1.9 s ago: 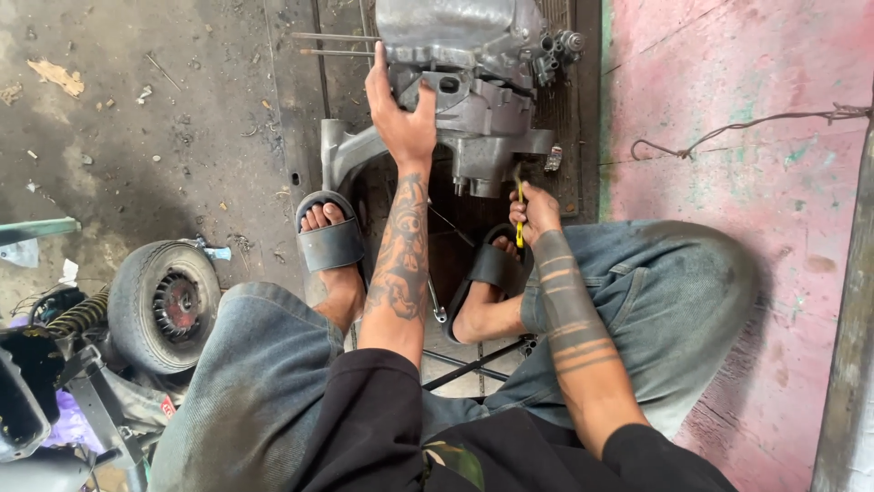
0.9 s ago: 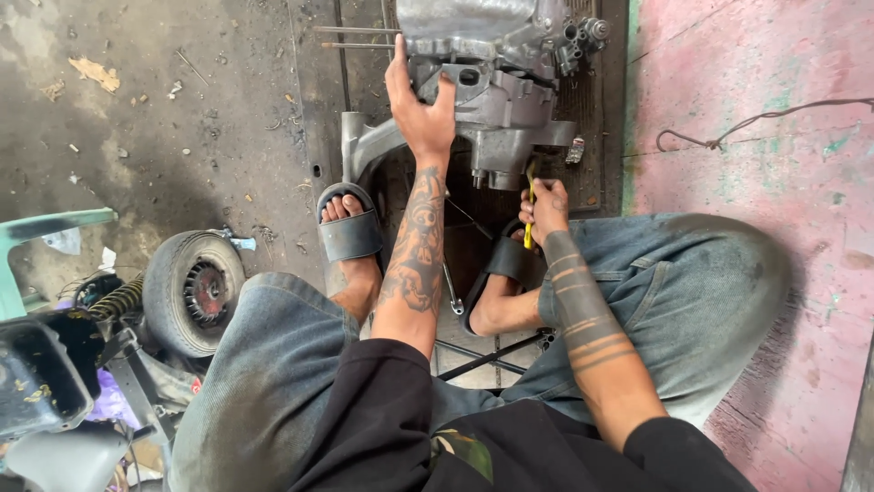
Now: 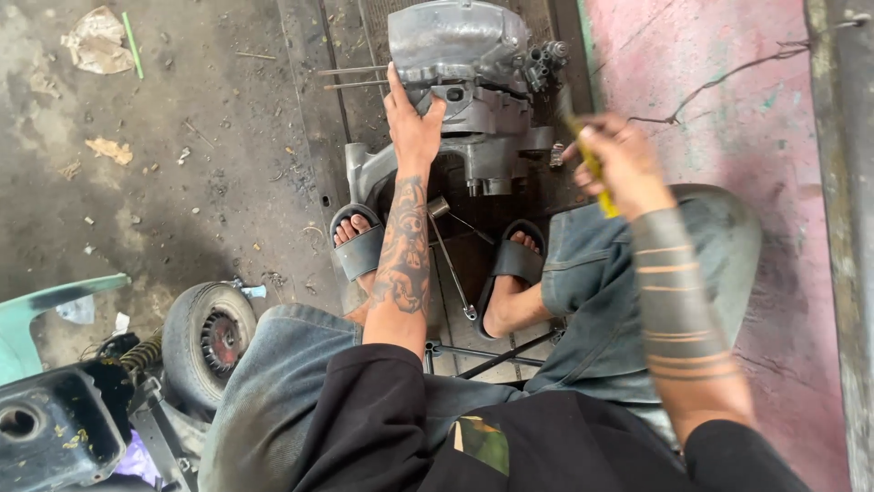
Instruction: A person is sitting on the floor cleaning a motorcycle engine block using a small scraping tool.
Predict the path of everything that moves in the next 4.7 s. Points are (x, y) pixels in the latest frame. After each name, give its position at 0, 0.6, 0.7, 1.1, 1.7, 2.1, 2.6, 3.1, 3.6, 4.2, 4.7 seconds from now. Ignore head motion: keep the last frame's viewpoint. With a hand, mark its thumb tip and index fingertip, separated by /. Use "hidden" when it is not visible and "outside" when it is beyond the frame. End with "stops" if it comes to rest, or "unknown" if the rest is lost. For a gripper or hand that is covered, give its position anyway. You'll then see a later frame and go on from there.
yellow-handled wire brush: (587, 157) (550, 162) (539, 154) (536, 154) (539, 146) (538, 155) (530, 167) (537, 165) (549, 161) (528, 170) (519, 165)
left hand: (437, 100)/(390, 64) (437, 101)/(389, 66) (438, 104)/(391, 67) (436, 104)/(387, 71) (457, 115)/(395, 75) (452, 111)/(392, 74) (450, 103)/(388, 66) (455, 109)/(394, 72) stops
right hand: (587, 136)/(579, 122) (549, 167)/(549, 143) (540, 171)/(541, 147) (539, 172)/(539, 145) (539, 169)/(540, 142) (541, 175)/(541, 151) (537, 176)/(536, 153) (552, 183)/(542, 161) (552, 174)/(539, 155) (549, 181)/(536, 161) (525, 178)/(509, 163)

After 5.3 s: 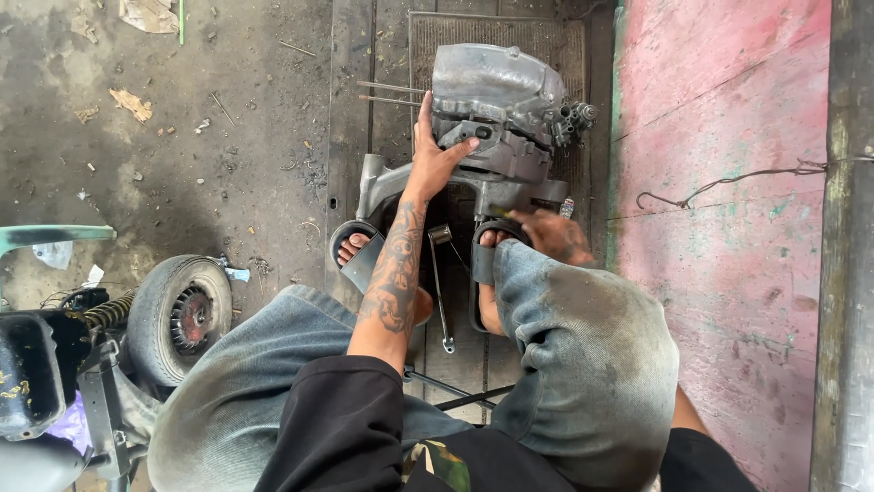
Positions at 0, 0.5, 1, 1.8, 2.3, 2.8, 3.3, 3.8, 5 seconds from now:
yellow-handled wire brush: (519, 216) (535, 205) (543, 206) (518, 201) (522, 211) (524, 217) (538, 202) (528, 198) (522, 228)
grey metal engine block: (493, 133) (493, 136) (488, 132) (487, 128) (486, 131) (487, 131) (487, 130) (483, 132) (479, 157)
right hand: (534, 219)/(520, 204) (529, 220)/(521, 213) (536, 214)/(517, 205) (524, 216)/(514, 208) (517, 216)/(508, 208) (536, 217)/(526, 208) (526, 216)/(517, 209) (529, 214)/(519, 204) (517, 231)/(509, 226)

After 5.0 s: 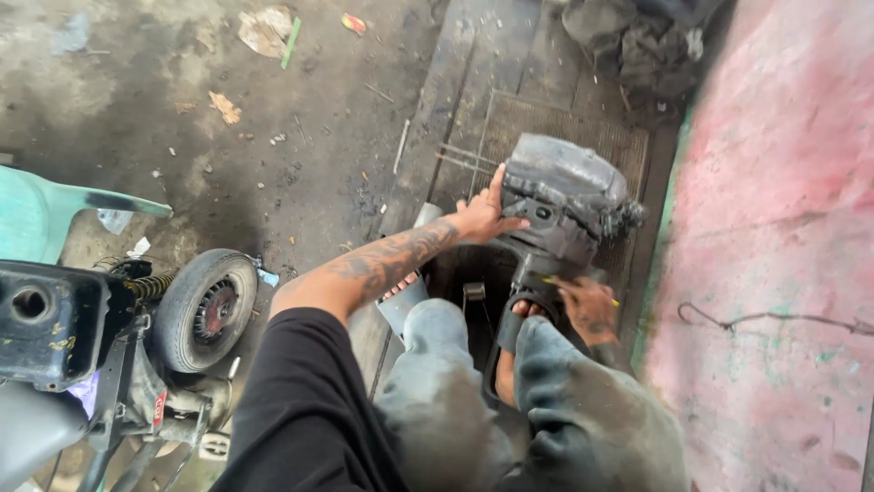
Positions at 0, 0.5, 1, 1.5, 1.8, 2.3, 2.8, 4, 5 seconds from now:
yellow-handled wire brush: (571, 288) (548, 261) (568, 251) (601, 255) (589, 260) (607, 237) (595, 231) (591, 216) (588, 186)
grey metal engine block: (552, 212) (558, 167) stops
left hand: (526, 225)/(499, 167) (525, 186)/(511, 133) stops
right hand: (565, 290)/(559, 282) (557, 262)/(558, 263) (568, 249)/(565, 248) (583, 253)/(582, 251) (577, 259)/(576, 255) (603, 246)/(604, 233) (595, 237)/(597, 225) (585, 226)/(587, 212) (588, 201)/(586, 185)

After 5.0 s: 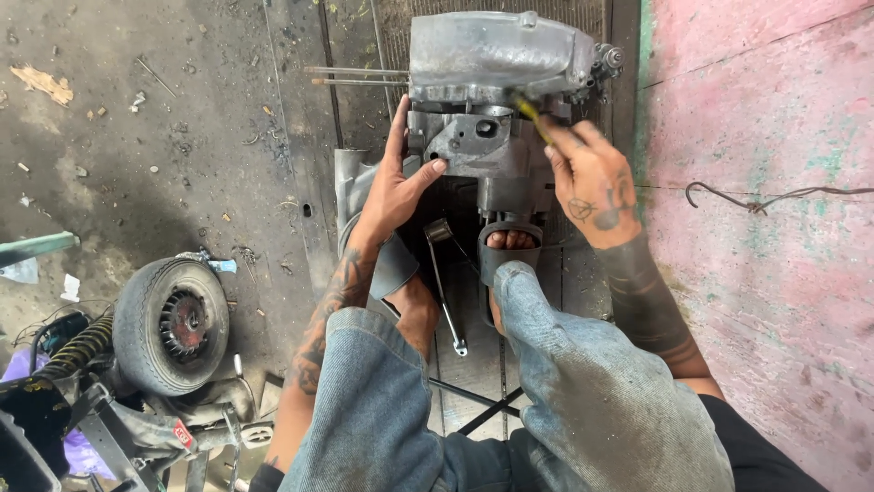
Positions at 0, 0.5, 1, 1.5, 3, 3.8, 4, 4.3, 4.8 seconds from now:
yellow-handled wire brush: (541, 126) (533, 121) (532, 108) (533, 142) (523, 148) (522, 147) (526, 147) (543, 133) (534, 146)
left hand: (451, 159)/(406, 91) (452, 160)/(406, 93) (452, 158)/(407, 91) (438, 160)/(391, 98) (378, 99)/outside (433, 66)/outside (434, 67)/outside (434, 69)/outside (440, 64)/outside
right hand: (548, 148)/(537, 124) (549, 137)/(538, 121) (540, 117)/(530, 106) (547, 154)/(538, 142) (547, 160)/(526, 145) (532, 146)/(518, 139) (535, 141)/(522, 134) stops

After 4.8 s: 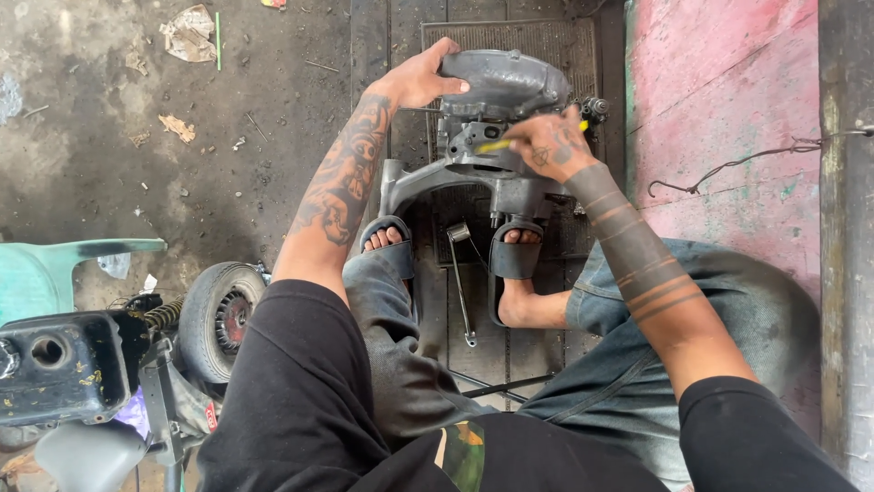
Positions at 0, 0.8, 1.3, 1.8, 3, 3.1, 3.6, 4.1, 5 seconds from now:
yellow-handled wire brush: (516, 141) (504, 134) (491, 146) (496, 174) (500, 186) (516, 155) (517, 175) (510, 185) (512, 142)
right hand: (519, 138)/(510, 135) (511, 147)/(508, 139) (497, 150)/(498, 141) (498, 164)/(500, 151) (497, 175)/(505, 150) (497, 176)/(506, 151) (497, 176)/(504, 146) (496, 179)/(505, 157) (495, 159)/(494, 152)

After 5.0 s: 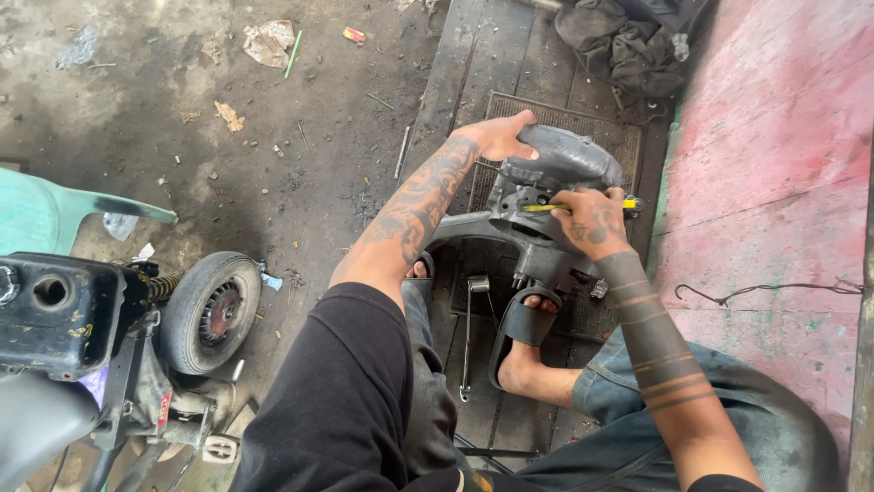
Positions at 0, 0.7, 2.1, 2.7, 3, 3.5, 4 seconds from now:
yellow-handled wire brush: (567, 206) (566, 209) (573, 215) (558, 216) (567, 217) (573, 216) (556, 238)
right hand: (546, 217)/(547, 210) (554, 212)/(551, 205) (558, 214)/(557, 209) (555, 218)/(553, 212) (563, 214)/(560, 210) (568, 212)/(565, 208) (554, 220)/(556, 215)

